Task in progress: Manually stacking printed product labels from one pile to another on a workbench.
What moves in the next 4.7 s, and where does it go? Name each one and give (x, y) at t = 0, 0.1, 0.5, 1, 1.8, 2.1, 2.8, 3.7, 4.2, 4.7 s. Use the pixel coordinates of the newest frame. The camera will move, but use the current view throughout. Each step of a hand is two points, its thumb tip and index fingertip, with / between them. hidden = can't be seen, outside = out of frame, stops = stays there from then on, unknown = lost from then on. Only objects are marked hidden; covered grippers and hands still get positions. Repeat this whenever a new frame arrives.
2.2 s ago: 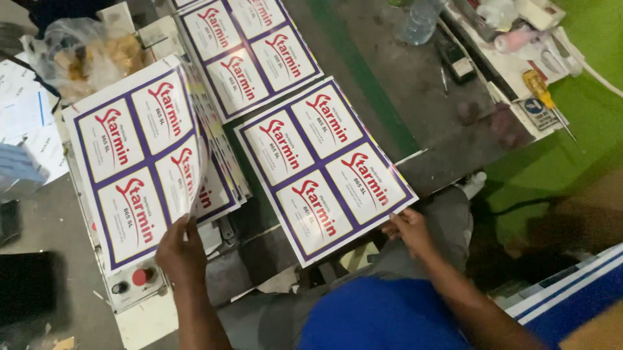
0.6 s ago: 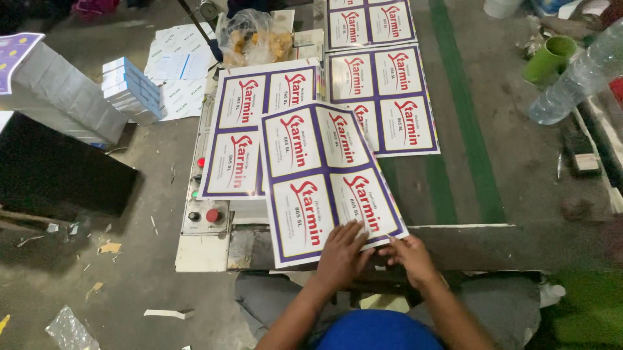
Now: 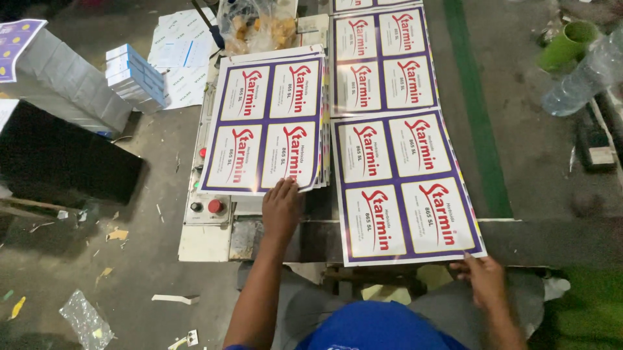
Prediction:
Starmin label sheet: (399, 182) (398, 181) (393, 154) (337, 72) (337, 72) (337, 72) (337, 72) (337, 72) hidden hidden
Starmin label sheet: (267, 122) (267, 125) (272, 131) (295, 160) (383, 192) (390, 188) (361, 93) stops
Starmin label sheet: hidden hidden hidden (230, 118) (230, 118) (249, 125) (255, 135) (300, 179) (394, 184) (382, 167)
Starmin label sheet: hidden hidden hidden hidden hidden hidden hidden (258, 151) (280, 140) (264, 142)
left hand: (300, 194)/(293, 182) (292, 188)/(289, 184) (292, 188)/(289, 186) (350, 226)/(349, 219) (312, 198)/(289, 175) (295, 189)/(292, 182) (271, 175)/(262, 181) (375, 245)/(376, 228) (298, 196)/(278, 182) (286, 204)/(285, 195)
right hand: (466, 254)/(462, 251) (467, 255)/(463, 252) (443, 218)/(439, 215) (396, 233)/(392, 227) (466, 255)/(462, 255) (473, 257)/(469, 257) (449, 231)/(448, 223) (385, 225)/(380, 220) (463, 246)/(464, 244) (440, 225)/(440, 226)

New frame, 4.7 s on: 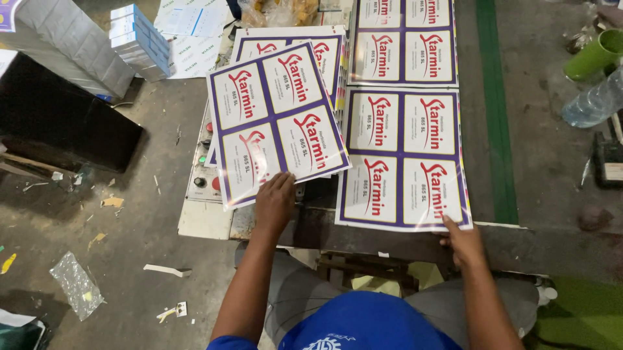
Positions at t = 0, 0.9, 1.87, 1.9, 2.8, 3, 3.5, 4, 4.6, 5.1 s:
Starmin label sheet: (401, 156) (393, 32) (393, 32) (393, 32) (393, 32) (393, 32) (393, 32) hidden hidden hidden
Starmin label sheet: (275, 119) (335, 157) (407, 177) (406, 175) (401, 113) stops
Starmin label sheet: hidden (270, 93) (277, 99) (277, 100) (294, 146) (310, 166) (365, 170) (410, 184) (396, 149) (378, 17)
Starmin label sheet: hidden hidden hidden hidden (259, 93) (259, 93) (259, 93) (277, 107) (271, 113) (125, 180)
left hand: (292, 186)/(291, 176) (371, 239)/(370, 216) (295, 163)/(291, 162) (295, 162)/(290, 161) (354, 211)/(353, 206) (384, 238)/(381, 226) (323, 190)/(319, 178) (292, 176)/(290, 173) (292, 170)/(289, 170) (343, 212)/(343, 206)
right hand: (445, 220)/(445, 221) (401, 222)/(397, 219) (453, 256)/(450, 250) (450, 255)/(447, 250) (409, 226)/(405, 218) (391, 228)/(384, 224) (444, 239)/(439, 234) (474, 263)/(470, 258) (452, 209)/(450, 207) (408, 221)/(405, 211)

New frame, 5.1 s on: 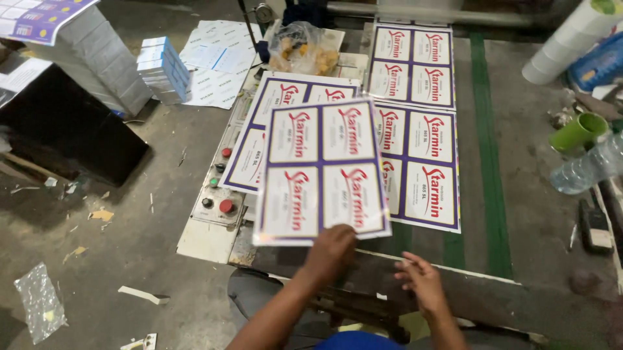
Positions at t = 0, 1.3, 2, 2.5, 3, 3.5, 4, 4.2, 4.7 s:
Starmin label sheet: (321, 165) (417, 211) (431, 62) stops
Starmin label sheet: (268, 117) (304, 138) (314, 140) (354, 194) (415, 214) (443, 210) (428, 188) (419, 171) (444, 66)
Starmin label sheet: hidden hidden hidden (312, 134) (312, 134) (321, 143) stops
left hand: (352, 245)/(352, 239) (315, 193)/(309, 194) (323, 211)/(323, 203) (385, 275)/(385, 262) (322, 226)/(315, 200) (304, 206)/(302, 203) (304, 207)/(301, 205) (303, 207)/(301, 204) (309, 218)/(311, 207)
right hand: (408, 264)/(405, 254) (451, 295)/(450, 287) (434, 268)/(431, 261) (393, 264)/(387, 264) (473, 296)/(468, 292) (471, 303)/(468, 300) (456, 275)/(453, 273) (446, 247)/(442, 245) (433, 216)/(431, 214)

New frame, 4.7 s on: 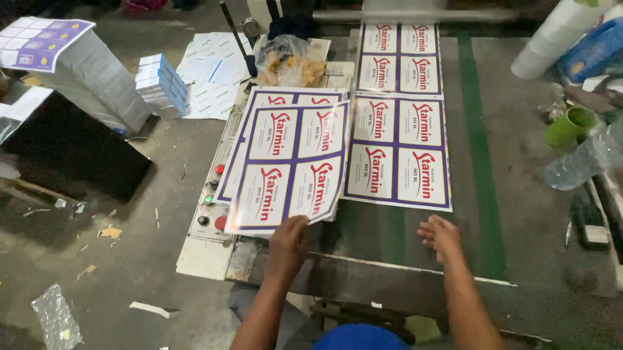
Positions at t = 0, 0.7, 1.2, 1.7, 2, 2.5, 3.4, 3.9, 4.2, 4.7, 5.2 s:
Starmin label sheet: (290, 162) (395, 201) (410, 209) (407, 184) (419, 71) stops
Starmin label sheet: hidden (289, 147) (289, 147) (288, 152) (273, 148) (324, 186) (401, 204) (403, 177) (408, 62) stops
Starmin label sheet: hidden hidden hidden hidden hidden (263, 135) (288, 145) (294, 150) (316, 171) (374, 190) (418, 220)
Starmin label sheet: hidden hidden hidden hidden hidden hidden hidden hidden (293, 134) (293, 134) (307, 144)
left hand: (303, 230)/(305, 219) (356, 241)/(356, 228) (312, 219)/(305, 204) (300, 205)/(294, 207) (278, 189)/(276, 187) (373, 260)/(372, 248) (307, 210)/(305, 207) (311, 213)/(309, 208) (350, 243)/(349, 237) (330, 226)/(328, 218) (305, 215)/(305, 209)
right hand: (433, 220)/(431, 217) (430, 268)/(427, 263) (444, 282)/(442, 276) (429, 234)/(425, 234) (419, 251)/(414, 248) (382, 250)/(375, 249) (445, 280)/(441, 275) (439, 247)/(433, 246) (394, 259)/(389, 252) (417, 265)/(413, 262) (459, 302)/(455, 298)

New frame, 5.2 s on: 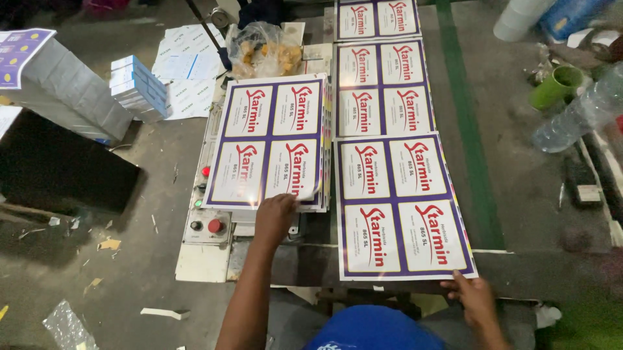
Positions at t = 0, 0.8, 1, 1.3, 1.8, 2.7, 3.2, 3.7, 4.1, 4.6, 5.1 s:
Starmin label sheet: (399, 201) (382, 54) (382, 54) (382, 54) (382, 54) (382, 54) (382, 54) (382, 54) (382, 54) hidden hidden
Starmin label sheet: (269, 139) (270, 144) (258, 139) (290, 166) (354, 185) (390, 177) (389, 135) stops
Starmin label sheet: hidden hidden (297, 164) (297, 164) (297, 164) (283, 153) (303, 170) (352, 184) (407, 212) (393, 195) (373, 53)
Starmin label sheet: hidden hidden hidden hidden hidden hidden (268, 129) (268, 129) (268, 129) (277, 149) (256, 149)
left hand: (295, 206)/(294, 200) (269, 185)/(267, 185) (270, 182)/(269, 182) (352, 230)/(351, 223) (325, 221)/(321, 210) (302, 206)/(298, 205) (341, 230)/(340, 222) (331, 218)/(328, 208) (299, 212)/(297, 199) (286, 182)/(278, 185) (279, 188)/(276, 189)
right hand: (455, 271)/(451, 268) (438, 233)/(438, 230) (431, 243)/(432, 236) (377, 239)/(373, 231) (421, 250)/(417, 246) (430, 240)/(428, 236) (398, 246)/(395, 238) (415, 244)/(412, 242) (468, 278)/(465, 275) (436, 264)/(433, 258) (429, 254)/(423, 250)

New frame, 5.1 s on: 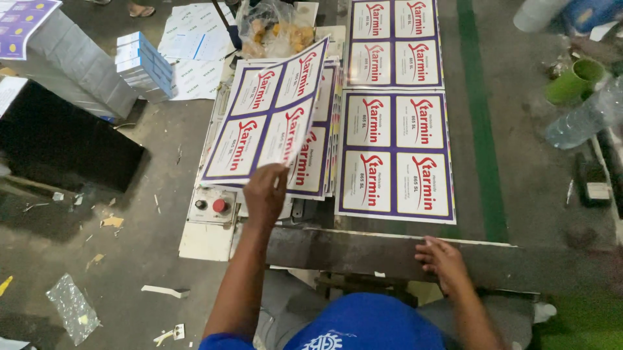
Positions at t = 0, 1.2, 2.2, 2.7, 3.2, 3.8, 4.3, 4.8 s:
Starmin label sheet: (270, 115) (410, 188) (391, 128) stops
Starmin label sheet: hidden (279, 120) (293, 138) (335, 162) (405, 183) (398, 180) (383, 131) (383, 131)
Starmin label sheet: hidden hidden (253, 107) (253, 107) (253, 107) (282, 110) (275, 132) (323, 172)
left hand: (285, 167)/(282, 169) (298, 193)/(298, 187) (322, 206)/(321, 198) (377, 237)/(375, 223) (307, 193)/(303, 180) (292, 167)/(286, 167) (312, 191)/(312, 185) (377, 240)/(375, 227)
right hand: (431, 242)/(425, 238) (469, 268)/(464, 264) (430, 239)/(426, 234) (398, 231)/(393, 230) (462, 262)/(459, 257) (445, 261)/(442, 261) (437, 235)/(433, 231) (392, 227)/(386, 231)

